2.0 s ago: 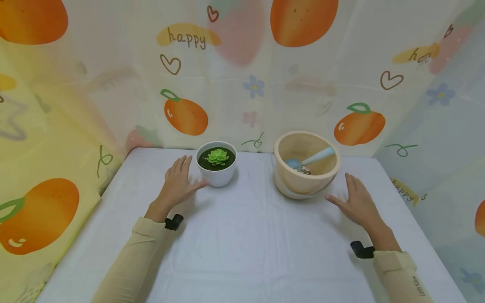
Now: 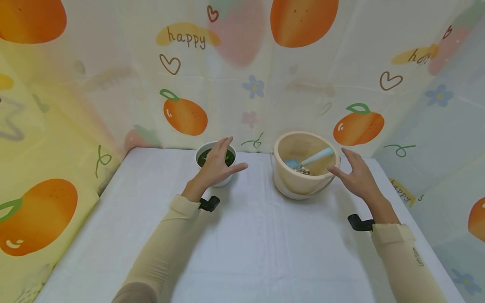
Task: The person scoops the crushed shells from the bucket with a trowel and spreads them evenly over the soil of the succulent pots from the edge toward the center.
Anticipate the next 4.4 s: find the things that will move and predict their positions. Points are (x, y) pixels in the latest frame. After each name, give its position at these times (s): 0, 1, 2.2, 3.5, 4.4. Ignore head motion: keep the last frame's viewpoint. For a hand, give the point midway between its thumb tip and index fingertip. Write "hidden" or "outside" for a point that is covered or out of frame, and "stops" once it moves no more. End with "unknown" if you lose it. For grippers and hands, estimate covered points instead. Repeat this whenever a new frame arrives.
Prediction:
light blue trowel: (309, 159) (309, 159) (310, 160) (298, 152) (306, 154)
left hand: (235, 150) (260, 148) (277, 154) stops
right hand: (330, 157) (323, 150) (323, 153) (295, 145) (299, 149)

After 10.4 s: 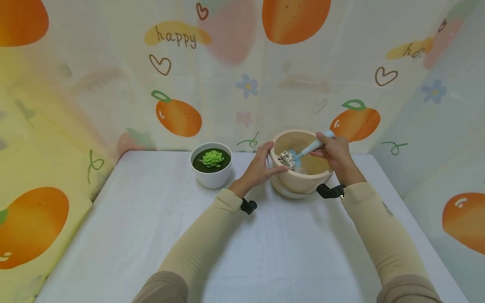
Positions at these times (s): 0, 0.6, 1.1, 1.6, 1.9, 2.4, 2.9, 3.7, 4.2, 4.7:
light blue trowel: (306, 150) (309, 148) (314, 147) (320, 145) (321, 145) (320, 146) (320, 144) (318, 141) (310, 137) (298, 136)
scoop of crushed shells: (286, 159) (288, 157) (290, 153) (296, 150) (297, 150) (297, 151) (295, 149) (293, 144) (285, 142) (274, 140)
left hand: (275, 155) (275, 154) (275, 155) (275, 155) (275, 154) (274, 155) (274, 155) (270, 152) (260, 148) (249, 145)
right hand: (312, 136) (317, 134) (326, 132) (335, 130) (336, 131) (336, 131) (336, 130) (336, 124) (328, 122) (315, 120)

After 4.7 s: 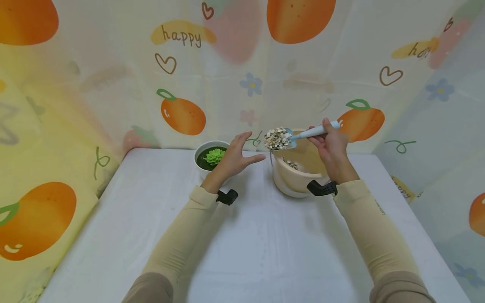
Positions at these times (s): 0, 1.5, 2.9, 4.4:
light blue trowel: (302, 135) (271, 139) (253, 140) (235, 145)
scoop of crushed shells: (277, 139) (248, 143) (230, 145) (214, 152)
left hand: (253, 144) (223, 144) (198, 153) (201, 158)
right hand: (319, 119) (287, 124) (267, 125) (245, 130)

